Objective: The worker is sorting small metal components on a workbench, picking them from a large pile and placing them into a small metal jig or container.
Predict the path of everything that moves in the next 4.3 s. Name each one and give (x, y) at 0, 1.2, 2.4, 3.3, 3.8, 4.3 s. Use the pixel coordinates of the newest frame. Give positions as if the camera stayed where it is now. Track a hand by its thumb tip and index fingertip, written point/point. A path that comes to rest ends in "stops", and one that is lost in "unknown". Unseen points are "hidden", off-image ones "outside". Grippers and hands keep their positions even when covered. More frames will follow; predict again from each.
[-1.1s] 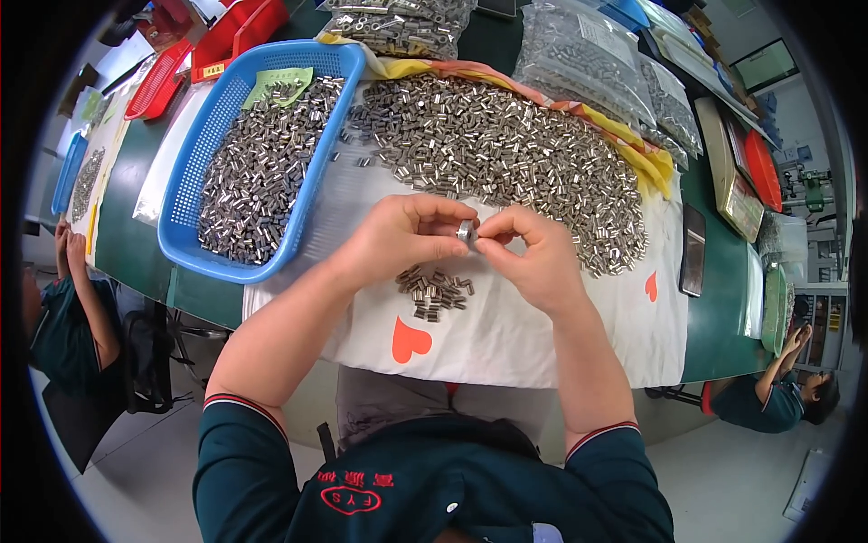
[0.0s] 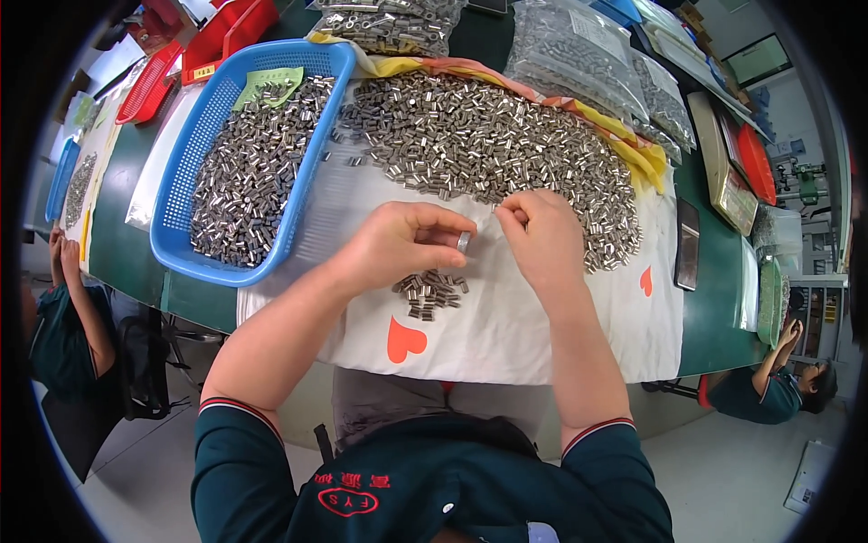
small round metal ring gauge: (464, 242) (456, 229) (450, 225) (457, 244) (453, 246) (455, 227)
left hand: (459, 261)/(469, 230) (449, 248)/(457, 216) (445, 241)/(454, 208) (454, 259)/(464, 228) (450, 265)/(462, 235) (451, 244)/(459, 212)
right hand: (500, 215)/(508, 213) (471, 239)/(479, 237) (478, 229)/(477, 221) (491, 227)/(491, 218) (484, 221)/(484, 217) (472, 236)/(471, 227)

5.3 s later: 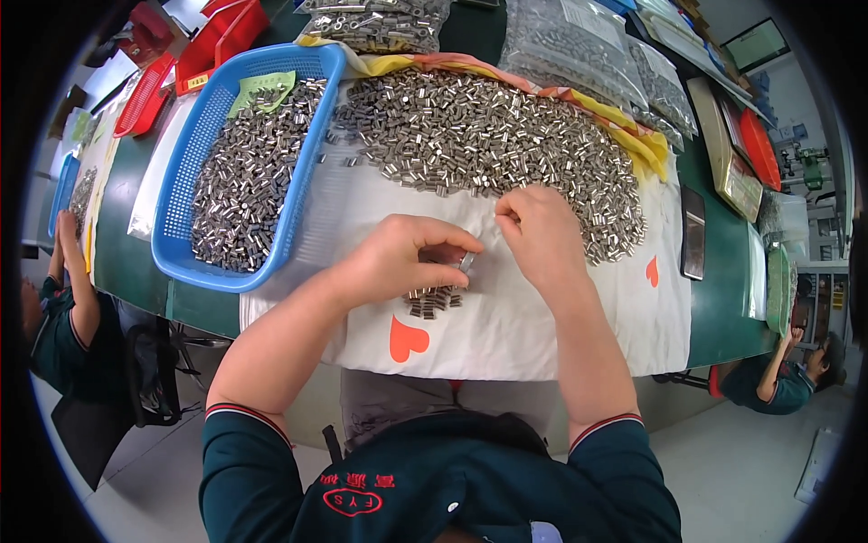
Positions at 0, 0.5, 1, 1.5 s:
small round metal ring gauge: (467, 262) (456, 227) stops
left hand: (461, 286)/(475, 250) (454, 244)/(463, 212) (453, 246)/(459, 217) (459, 251)/(468, 222)
right hand: (504, 214)/(506, 211) (484, 226)/(483, 217) (473, 239)/(476, 231) (521, 216)/(525, 211)

